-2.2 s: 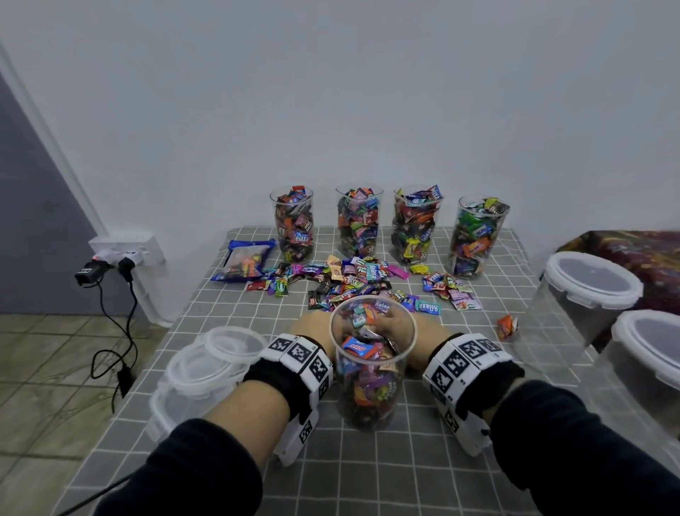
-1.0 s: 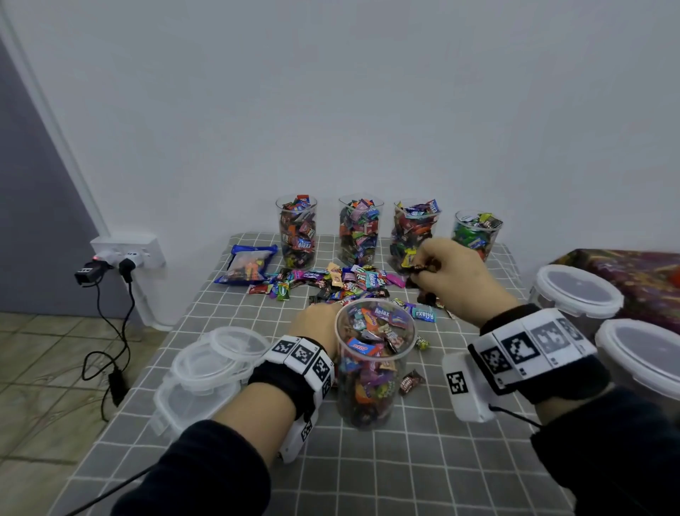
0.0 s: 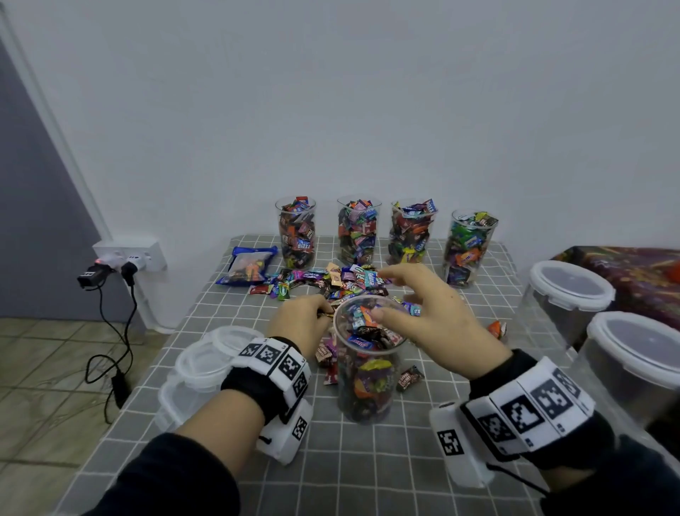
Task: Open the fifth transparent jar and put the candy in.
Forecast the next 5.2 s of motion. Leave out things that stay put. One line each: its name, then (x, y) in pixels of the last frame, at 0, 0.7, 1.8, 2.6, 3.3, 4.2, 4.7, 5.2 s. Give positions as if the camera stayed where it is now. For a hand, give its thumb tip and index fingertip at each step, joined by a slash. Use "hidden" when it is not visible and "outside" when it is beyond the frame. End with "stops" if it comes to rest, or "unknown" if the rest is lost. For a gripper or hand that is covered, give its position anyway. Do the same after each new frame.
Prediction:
handful of wrapped candies: (324, 314) (369, 283) (373, 338) stops
handful of wrapped candies: hidden hidden hidden hidden hidden hidden (411, 281) (376, 292)
handful of wrapped candies: hidden hidden hidden hidden hidden hidden (336, 275) (340, 258)
left hand: (328, 310)/(331, 308) (375, 284)/(381, 278) (336, 268)/(348, 268) (337, 345)/(332, 299) (351, 321)/(353, 304) (344, 308)/(340, 307) (337, 281)/(338, 284) (341, 269)/(348, 266)
right hand: (365, 314)/(372, 272) (368, 356)/(373, 295) (373, 354)/(376, 294) (391, 365)/(385, 296) (371, 326)/(360, 308) (397, 310)/(391, 315) (409, 270)/(400, 276) (365, 290)/(353, 288)

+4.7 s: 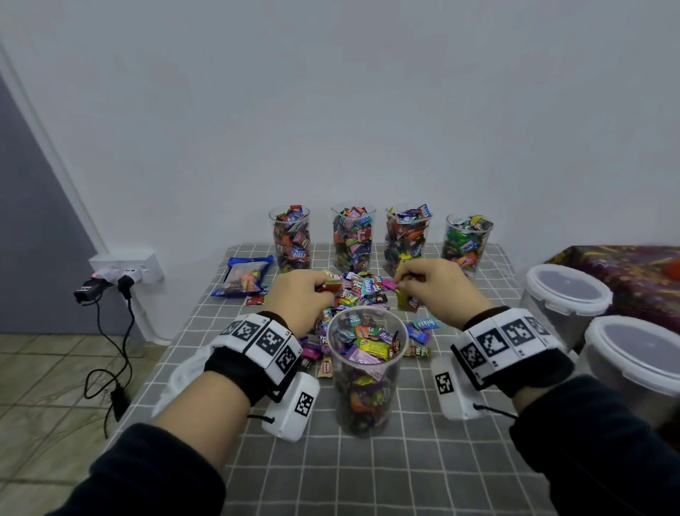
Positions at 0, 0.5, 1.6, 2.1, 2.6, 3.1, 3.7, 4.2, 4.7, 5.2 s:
clear plastic jar full of candy: (365, 370) (365, 370) (366, 377) (365, 376) (368, 386) (364, 372) stops
pile of colorful wrapped candies: (361, 298) (361, 298) (361, 298) (361, 298) (361, 298) (361, 298) (361, 298) (361, 298) (358, 284) (353, 276)
handful of wrapped candies: (406, 289) (368, 303) (373, 345) hidden hidden hidden hidden hidden hidden hidden
handful of wrapped candies: (330, 285) (333, 269) (369, 294) (366, 345) stops
left hand: (330, 291)/(332, 295) (334, 280)/(341, 276) (372, 311)/(396, 304) (351, 301)/(369, 294) (390, 329)/(399, 324) (338, 281)/(341, 290) (323, 350)/(322, 350) (335, 343)/(335, 341) (313, 295)/(292, 288) (322, 297)/(309, 290)
right hand: (403, 278)/(394, 285) (358, 301)/(345, 300) (363, 375)/(364, 309) (364, 375)/(364, 313) (369, 376)/(365, 316) (377, 350)/(367, 315) (434, 319)/(482, 313) (411, 313)/(414, 316) (413, 299)/(426, 296) (383, 303)/(387, 294)

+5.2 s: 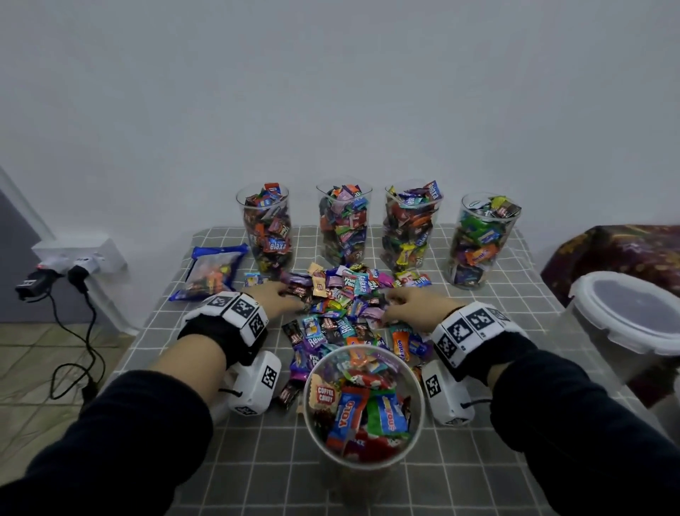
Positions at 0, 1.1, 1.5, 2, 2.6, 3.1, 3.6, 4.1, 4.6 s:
pile of colorful wrapped candies: (343, 309) (329, 299) (326, 299) (336, 332) (337, 410) (333, 421) (334, 435) (346, 486) (346, 486)
handful of wrapped candies: hidden hidden hidden hidden hidden hidden hidden (399, 322) (405, 306)
left hand: (306, 300)/(291, 289) (326, 283)/(310, 262) (338, 300)/(328, 269) (345, 331)/(334, 326) (332, 380)/(334, 310) (327, 360)/(330, 348) (327, 347)/(322, 342) (322, 340)/(322, 337) (297, 313)/(310, 306)
right hand: (381, 309)/(385, 294) (357, 275)/(369, 254) (352, 294)/(340, 278) (365, 331)/(356, 326) (384, 376)/(377, 305) (374, 377)/(365, 328) (385, 351)/(382, 349) (394, 328)/(384, 310) (405, 291)/(390, 283)

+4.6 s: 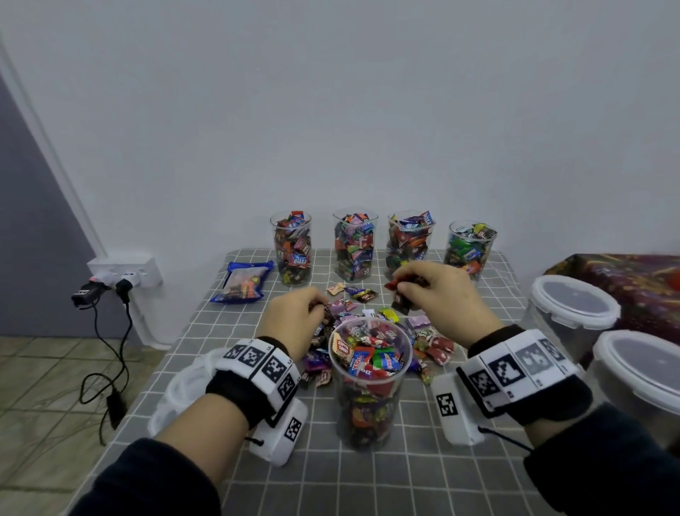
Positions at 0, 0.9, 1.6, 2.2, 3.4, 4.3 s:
handful of wrapped candies: (401, 293) (369, 353) (369, 353) hidden hidden hidden
handful of wrapped candies: (321, 314) (323, 285) (349, 324) (366, 339) (366, 339) hidden
left hand: (320, 301)/(329, 297) (327, 279)/(340, 273) (354, 301)/(371, 297) (357, 320)/(372, 314) (355, 324)/(348, 292) (390, 401)/(364, 331)
right hand: (400, 281)/(389, 276) (373, 341)/(385, 291) (367, 393)/(374, 325) (366, 393)/(374, 328) (392, 411)/(384, 336) (412, 405)/(433, 358)

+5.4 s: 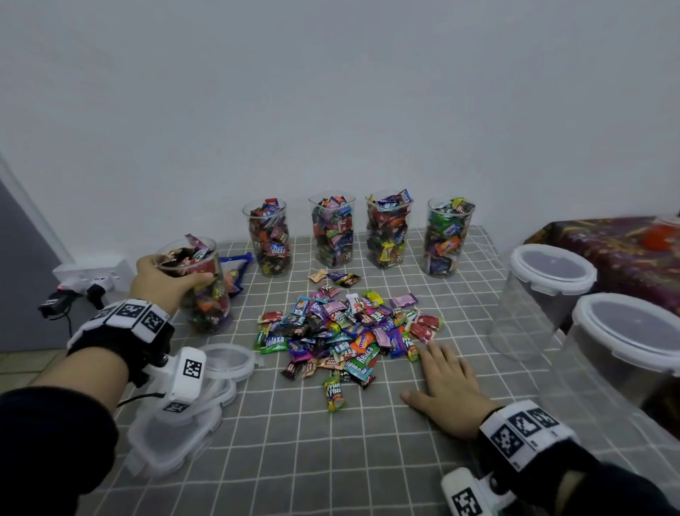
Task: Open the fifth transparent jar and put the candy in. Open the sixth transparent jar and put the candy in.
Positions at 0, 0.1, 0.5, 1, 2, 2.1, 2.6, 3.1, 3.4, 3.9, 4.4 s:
empty clear plastic jar: (530, 307) (530, 307) (530, 307) (530, 307) (523, 309) (506, 310) (392, 357) (357, 388) (358, 388) (356, 380) (356, 380)
round white clip-on lid: (552, 268) (552, 268) (552, 268) (552, 268) (545, 267) (526, 268) (403, 307) (356, 344) (357, 344) (350, 338) (348, 344)
left hand: (214, 273)/(170, 261) (214, 275)/(168, 265) (205, 247)/(135, 207) (406, 244)/(377, 199) (559, 322)/(499, 269) (541, 325)/(483, 271) (410, 381)/(388, 303) (377, 418)/(351, 333) (387, 414)/(355, 329) (388, 400)/(354, 323) (381, 400)/(353, 329)
right hand: (399, 387)/(418, 336) (399, 387)/(417, 336) (402, 389)/(420, 337) (442, 425)/(462, 373) (477, 428)/(491, 376) (480, 433)/(490, 377) (482, 431)/(473, 374) (438, 457)/(440, 386) (394, 403)/(398, 317) (365, 369)/(341, 335) (345, 369)/(341, 336)

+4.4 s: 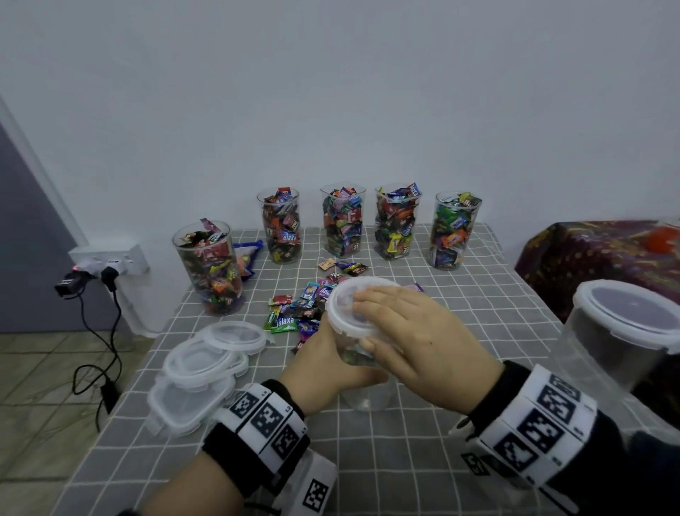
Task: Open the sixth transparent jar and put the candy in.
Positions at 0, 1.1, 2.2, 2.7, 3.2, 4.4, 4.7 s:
empty clear plastic jar: (364, 354) (375, 353) (379, 362) stops
round white clip-on lid: (365, 305) (380, 309) (385, 318) (385, 318) (441, 222) (483, 294) (483, 294)
pile of colorful wrapped candies: (319, 304) (319, 304) (319, 304) (319, 304) (319, 304) (319, 304) (367, 283)
left hand: (388, 372)/(362, 309) (370, 378)/(373, 318) (378, 376)/(386, 317) (389, 375)/(387, 316) (377, 378)/(386, 316) (345, 283)/(338, 272) (346, 269)/(331, 259)
right hand: (359, 335)/(354, 308) (367, 265)/(384, 291) (371, 281)/(366, 312) (372, 281)/(385, 294) (474, 223)/(476, 235) (422, 302)/(425, 306) (404, 288)/(411, 294)

